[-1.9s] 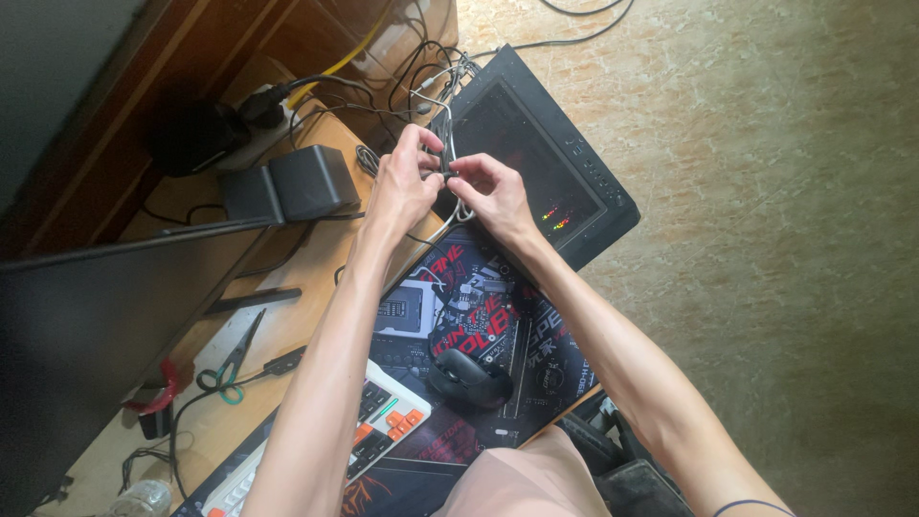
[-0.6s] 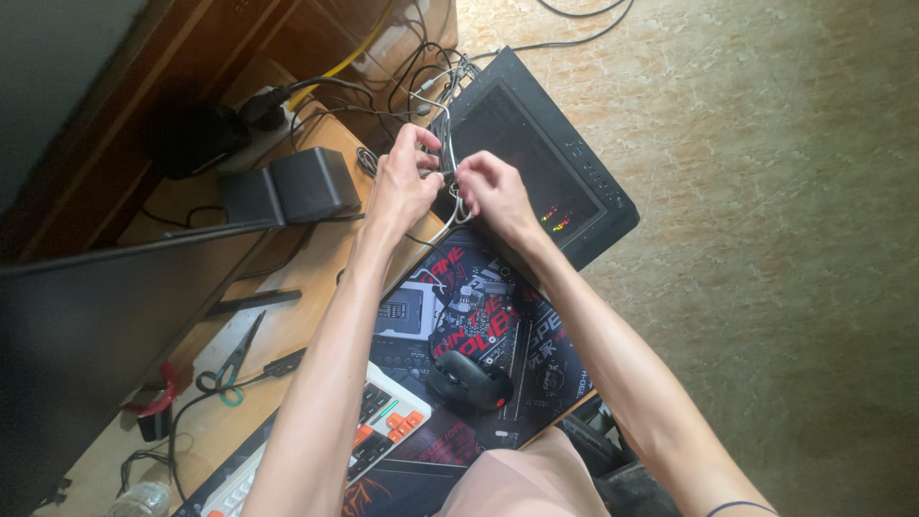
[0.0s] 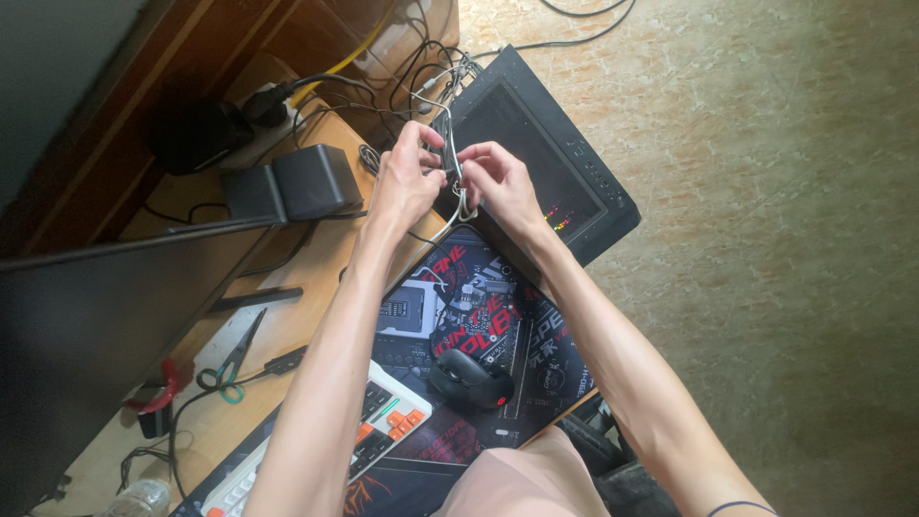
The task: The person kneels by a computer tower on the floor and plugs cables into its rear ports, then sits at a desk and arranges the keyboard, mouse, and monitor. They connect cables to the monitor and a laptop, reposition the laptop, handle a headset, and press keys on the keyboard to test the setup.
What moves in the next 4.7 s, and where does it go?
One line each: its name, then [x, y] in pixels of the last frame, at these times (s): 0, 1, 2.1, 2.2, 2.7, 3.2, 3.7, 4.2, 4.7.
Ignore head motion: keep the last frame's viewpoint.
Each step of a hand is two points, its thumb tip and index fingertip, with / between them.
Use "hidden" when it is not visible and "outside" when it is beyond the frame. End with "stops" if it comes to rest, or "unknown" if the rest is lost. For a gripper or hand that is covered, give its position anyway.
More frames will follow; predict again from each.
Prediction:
white USB cable: [459, 194] [453, 159] [460, 188] [460, 188] [461, 166] [457, 160] [453, 193] [418, 134] [442, 189]
left hand: [438, 172]/[435, 141] [436, 168]/[435, 140] [444, 167]/[439, 147] [442, 170]/[443, 148] [447, 173]/[443, 152] [437, 164]/[436, 147] [432, 165]/[434, 144] [439, 179]/[430, 154] [365, 273]/[365, 243]
right hand: [463, 167]/[460, 164] [453, 164]/[464, 172] [468, 197]/[456, 172] [467, 194]/[457, 171] [457, 181]/[462, 177] [454, 171]/[466, 178] [449, 170]/[461, 181] [452, 168]/[452, 166] [440, 172]/[446, 177]

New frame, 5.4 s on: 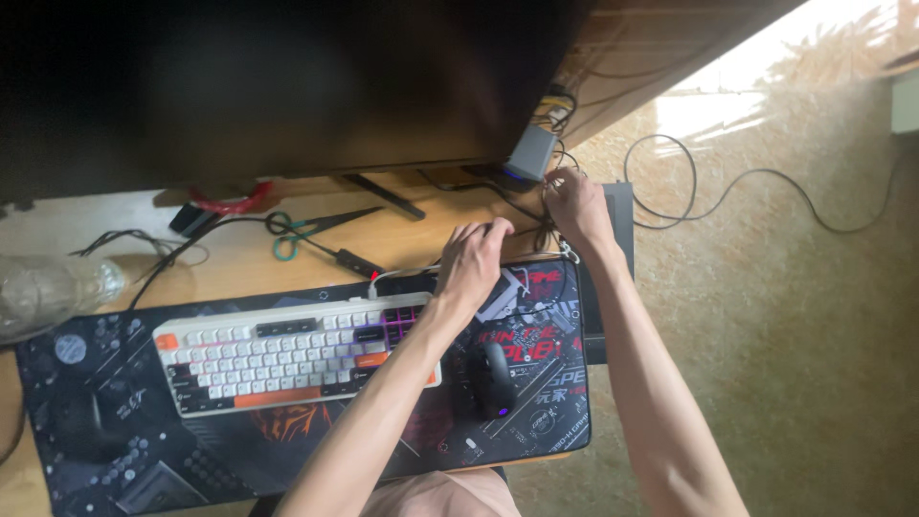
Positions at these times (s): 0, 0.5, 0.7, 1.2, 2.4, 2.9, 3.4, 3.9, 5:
white and orange keyboard: [296, 353] [296, 353] [296, 353] [253, 393] [268, 373] stops
small speaker with blue light: [530, 155] [536, 162] [526, 170] [468, 176] stops
left hand: [488, 238]/[506, 228] [474, 254]/[471, 232] [423, 284]/[418, 265] [83, 425]/[76, 408] outside outside outside outside outside
right hand: [548, 188]/[551, 178] [529, 192]/[563, 131] [523, 183]/[542, 124] [315, 361]/[319, 351] outside [30, 361]/[43, 357] [16, 350]/[20, 355] outside outside

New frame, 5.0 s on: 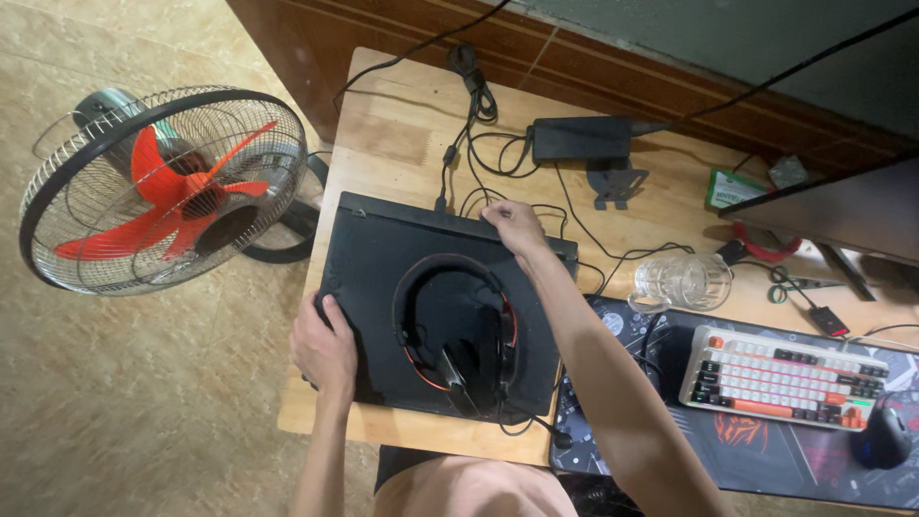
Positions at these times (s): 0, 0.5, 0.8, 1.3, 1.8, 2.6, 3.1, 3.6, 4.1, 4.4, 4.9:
black and red headset: [457, 330] [457, 330] [457, 330] [457, 330] [457, 330] [505, 284] [751, 364] [882, 320] [822, 279] [815, 258] [794, 263]
black cable with plug: [487, 210] [485, 211] [486, 212] [503, 204] stops
left hand: [329, 299]/[317, 293] [331, 301]/[319, 294] [332, 301]/[319, 296] [335, 301]/[323, 295] [390, 354]/[373, 333] [510, 340]/[481, 293] [775, 441]/[739, 350] [896, 327]/[858, 289] [844, 277]/[817, 236] [834, 266]/[805, 228] [847, 325]/[845, 308]
right hand: [484, 212]/[484, 214] [484, 217]/[486, 220] [486, 216]/[487, 219] [503, 202]/[501, 210] [631, 297]/[621, 291] [550, 355]/[569, 318] [770, 439]/[795, 402] [890, 345]/[887, 344] [853, 299]/[858, 285] [839, 288]/[842, 270] [886, 366]/[887, 355]

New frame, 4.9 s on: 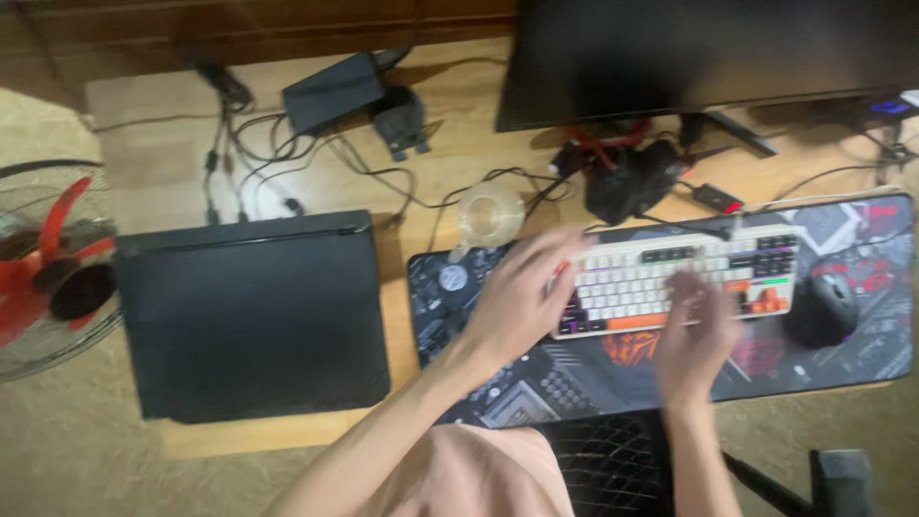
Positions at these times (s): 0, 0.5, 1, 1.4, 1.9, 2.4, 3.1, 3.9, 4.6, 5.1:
black laptop: [253, 316] [253, 316] [265, 327] [279, 331] [284, 334] [292, 335] [271, 322] stops
white and orange keyboard: [675, 283] [675, 283] [675, 283] [675, 283] [675, 283] [675, 283] [675, 283] [675, 283] [641, 291] [663, 278]
left hand: [564, 267]/[570, 245] [353, 381]/[361, 366] [114, 331]/[113, 329] [136, 325]/[153, 330] [138, 327]/[154, 330] [154, 323]/[170, 325] [335, 356]/[323, 328] [561, 345]/[539, 303] [556, 293]/[535, 277] [577, 272]/[562, 262]
right hand: [671, 288]/[670, 275] [436, 362]/[467, 320] [368, 323]/[387, 309] [375, 316]/[392, 309] [379, 312]/[399, 304] [389, 314]/[404, 307] [503, 340]/[506, 328] [643, 363]/[662, 342] [763, 280]/[775, 268] [774, 261]/[763, 251]

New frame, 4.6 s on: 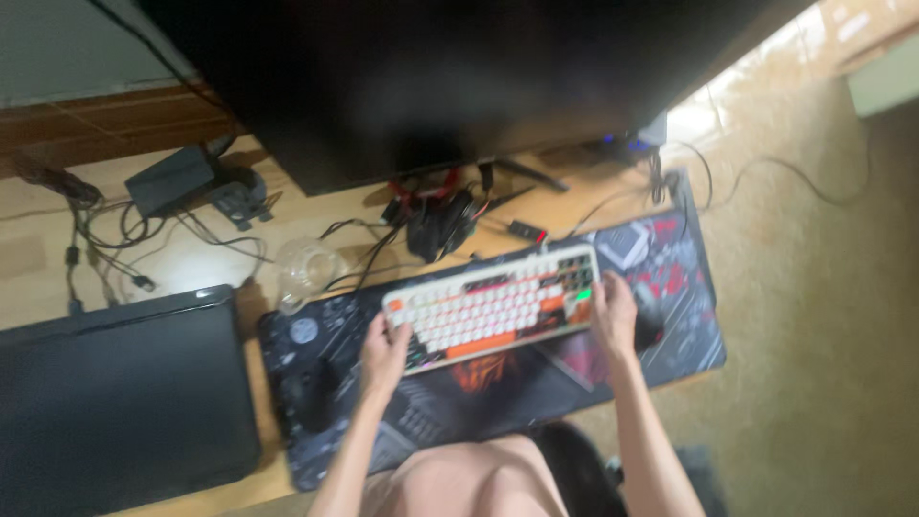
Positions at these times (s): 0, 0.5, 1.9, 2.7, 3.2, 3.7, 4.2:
white and orange keyboard: [492, 309] [510, 293] [504, 288] [502, 280] [502, 281] [501, 285] [506, 292]
small speaker with blue light: [645, 135] [645, 135] [645, 135] [649, 117] [637, 116] [633, 123] [645, 122]
black cable with inline remote: [527, 231] [527, 231] [525, 199] [516, 195] stops
left hand: [408, 324]/[394, 312] [417, 301]/[411, 294] [420, 308]/[394, 296] [421, 314]/[397, 302] [421, 315]/[397, 304] stops
right hand: [596, 280]/[607, 268] [606, 262]/[602, 254] [550, 192]/[541, 181] [659, 136]/[666, 88] [623, 125]/[640, 67] [639, 133]/[654, 81] [651, 332]/[686, 286]

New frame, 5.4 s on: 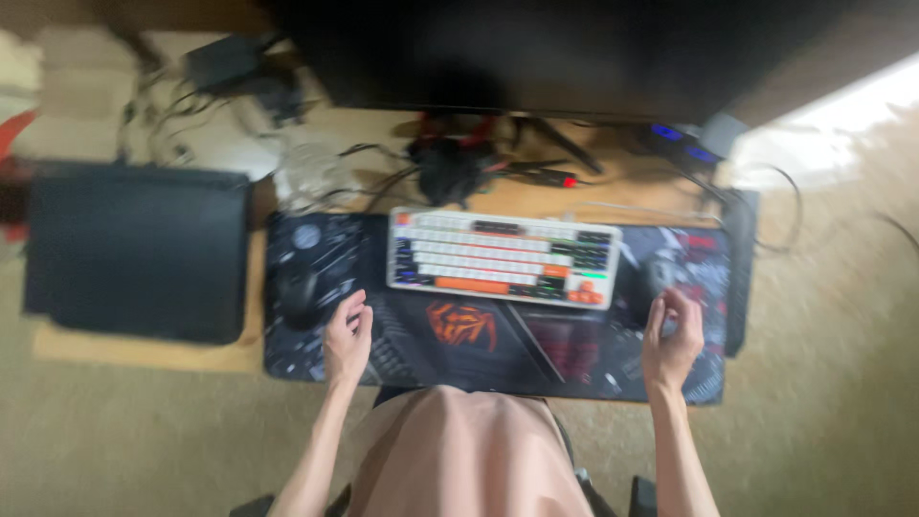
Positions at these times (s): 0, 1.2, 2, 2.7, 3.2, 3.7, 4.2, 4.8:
white and orange keyboard: [504, 258] [504, 258] [504, 258] [504, 258] [483, 248] [490, 255] [483, 269] [478, 264]
large printed desk mat: [495, 304] [476, 295] [461, 301] [456, 297] [460, 297] [479, 304] stops
left hand: [367, 308]/[361, 292] [267, 320]/[262, 327] [252, 324]/[250, 328] [328, 318]/[312, 307] [400, 265]/[371, 246] [388, 241]/[389, 235] [383, 256]/[382, 249] [344, 309]/[336, 298]
right hand: [658, 299]/[667, 289] [705, 294]/[725, 292] [718, 305]/[725, 300] [734, 345]/[731, 344] [737, 357]/[743, 352] [594, 257]/[610, 242] [588, 263]/[603, 247] [554, 223]/[554, 205]

